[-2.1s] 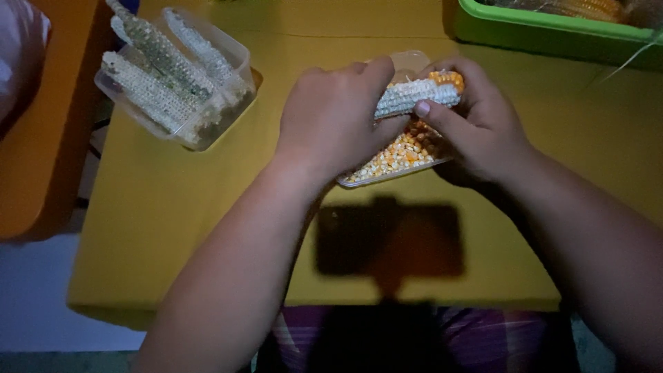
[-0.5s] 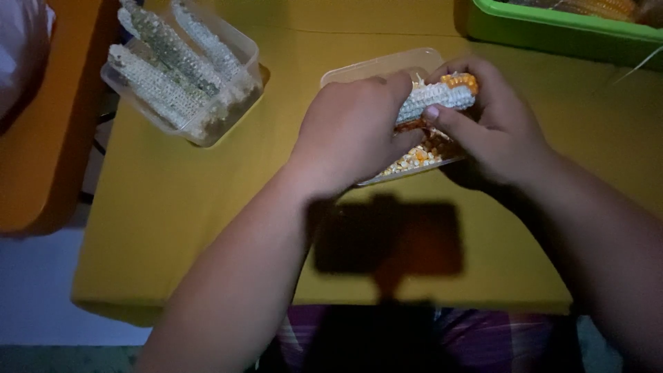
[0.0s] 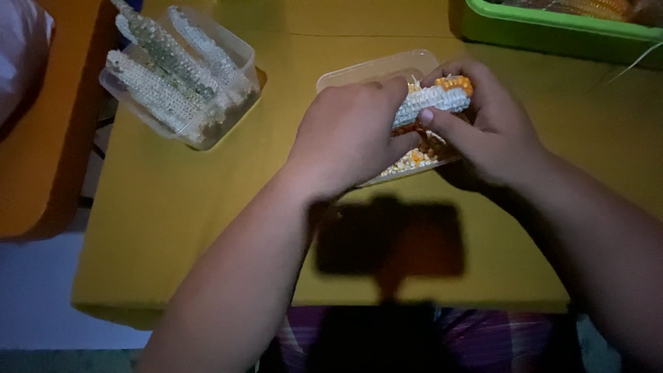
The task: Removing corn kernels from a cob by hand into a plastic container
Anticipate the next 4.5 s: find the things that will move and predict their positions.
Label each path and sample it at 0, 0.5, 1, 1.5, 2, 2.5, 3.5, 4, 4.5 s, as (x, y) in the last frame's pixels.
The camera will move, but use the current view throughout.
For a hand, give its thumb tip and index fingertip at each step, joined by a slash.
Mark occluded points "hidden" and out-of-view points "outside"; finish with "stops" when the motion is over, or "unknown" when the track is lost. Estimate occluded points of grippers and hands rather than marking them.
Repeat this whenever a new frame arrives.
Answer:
partly shelled corn cob: (414, 105) (414, 104) (416, 104) (417, 104) (417, 106) (418, 105) (419, 113) (419, 105) (390, 92)
left hand: (416, 133)/(400, 100) (416, 135)/(403, 98) (415, 138)/(398, 105) (416, 138)/(399, 102) (416, 139)/(397, 106) (417, 141)/(398, 106) (417, 152)/(400, 115) (419, 130)/(395, 102) (385, 114)/(362, 83)
right hand: (425, 115)/(430, 85) (426, 114)/(430, 84) (426, 116)/(430, 84) (426, 117)/(430, 84) (424, 118)/(429, 86) (427, 116)/(431, 85) (426, 122)/(428, 92) (432, 116)/(440, 85) (442, 101)/(428, 70)

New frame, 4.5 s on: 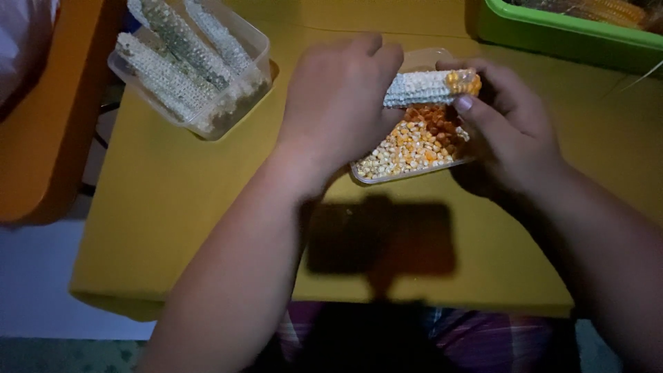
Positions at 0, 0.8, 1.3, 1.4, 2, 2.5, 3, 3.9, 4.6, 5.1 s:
partly shelled corn cob: (408, 89) (414, 95) (414, 95) (413, 95) (414, 95) (412, 94) (416, 95) (420, 99) (420, 103) (423, 107)
left hand: (400, 112)/(381, 79) (431, 116)/(401, 88) (431, 116)/(398, 91) (430, 115)/(399, 89) (428, 117)/(399, 91) (427, 114)/(404, 85) (432, 118)/(410, 85) (431, 122)/(422, 84) (434, 124)/(416, 94) (432, 127)/(411, 96)
right hand: (461, 101)/(447, 69) (473, 103)/(452, 70) (467, 122)/(446, 72) (472, 96)/(451, 74) (465, 109)/(447, 74) (478, 88)/(453, 71) (479, 91)/(454, 73) (476, 96)/(447, 85) (469, 105)/(449, 88) (464, 115)/(440, 92)

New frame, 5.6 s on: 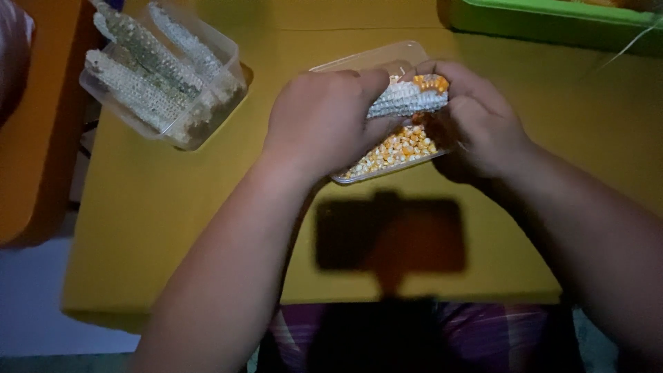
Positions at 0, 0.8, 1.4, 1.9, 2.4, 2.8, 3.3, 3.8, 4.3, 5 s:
partly shelled corn cob: (392, 99) (387, 96) (392, 96) (395, 98) (394, 98) (393, 97) (393, 97) (392, 94) (382, 95) (368, 91)
left hand: (408, 119)/(376, 97) (402, 118)/(375, 96) (402, 119)/(376, 92) (409, 119)/(397, 74) (407, 121)/(381, 89) (409, 114)/(385, 87) (409, 117)/(390, 84) (408, 115)/(391, 81) (406, 115)/(387, 90) (388, 104)/(353, 94)
right hand: (444, 115)/(410, 87) (442, 88)/(413, 74) (449, 124)/(416, 73) (437, 90)/(411, 77) (438, 121)/(411, 76) (442, 99)/(411, 74) (443, 87)/(408, 78) (447, 101)/(400, 71) (450, 121)/(398, 70) (438, 82)/(443, 76)

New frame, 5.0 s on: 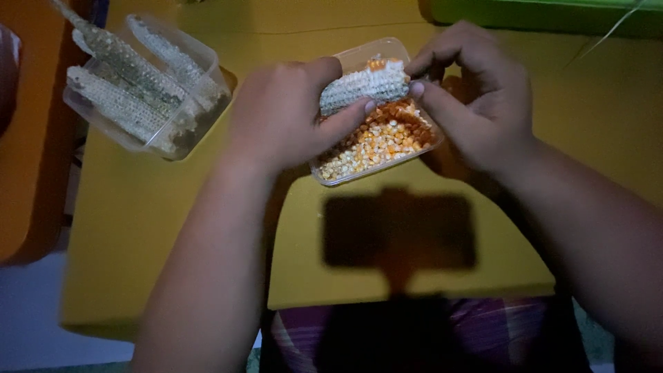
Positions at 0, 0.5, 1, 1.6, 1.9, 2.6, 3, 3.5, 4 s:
partly shelled corn cob: (345, 91) (346, 90) (343, 71) (364, 93) (367, 94) (368, 100) (367, 95) stops
left hand: (367, 103)/(332, 95) (369, 104)/(328, 96) (364, 87)/(320, 87) (393, 112)/(349, 97) (389, 114)/(350, 98) (388, 119)/(359, 91) (386, 113)/(360, 89) (390, 109)/(348, 101) (386, 111)/(347, 103)
right hand: (414, 79)/(418, 73) (408, 83)/(412, 75) (412, 95)/(425, 85) (423, 71)/(388, 67) (421, 76)/(383, 70) (436, 99)/(383, 79) (422, 105)/(382, 69) (410, 78)/(385, 72) (403, 85)/(389, 71)

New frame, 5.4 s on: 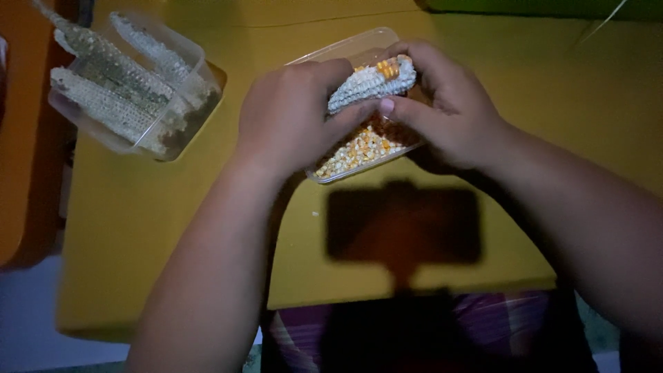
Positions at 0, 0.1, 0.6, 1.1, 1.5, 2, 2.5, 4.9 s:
partly shelled corn cob: (353, 87) (353, 88) (355, 92) (354, 93) (354, 92) (363, 80) (358, 88) (360, 99)
left hand: (374, 104)/(338, 106) (370, 103)/(339, 107) (368, 111)/(339, 106) (372, 112)/(340, 103) (375, 111)/(341, 102) (379, 101)/(366, 64) (370, 106)/(356, 74) unknown
right hand: (384, 101)/(376, 63) (383, 102)/(376, 67) (374, 109)/(380, 76) (372, 114)/(380, 74) (372, 115)/(380, 76) (383, 105)/(394, 58) (375, 108)/(383, 71) (384, 96)/(387, 73)

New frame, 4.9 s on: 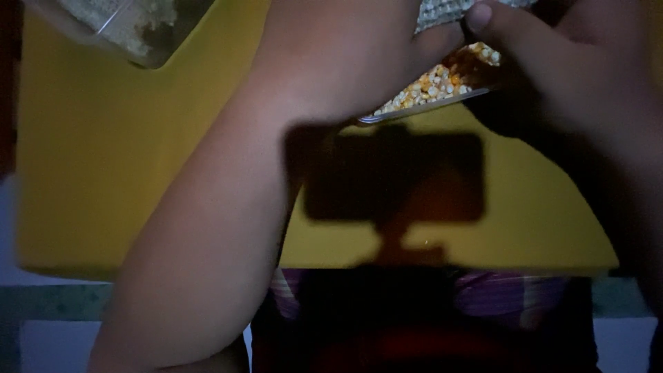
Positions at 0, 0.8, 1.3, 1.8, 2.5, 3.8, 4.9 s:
partly shelled corn cob: (440, 9) outside outside outside outside outside outside
right hand: (479, 8)/outside outside outside outside outside (511, 11)/outside outside

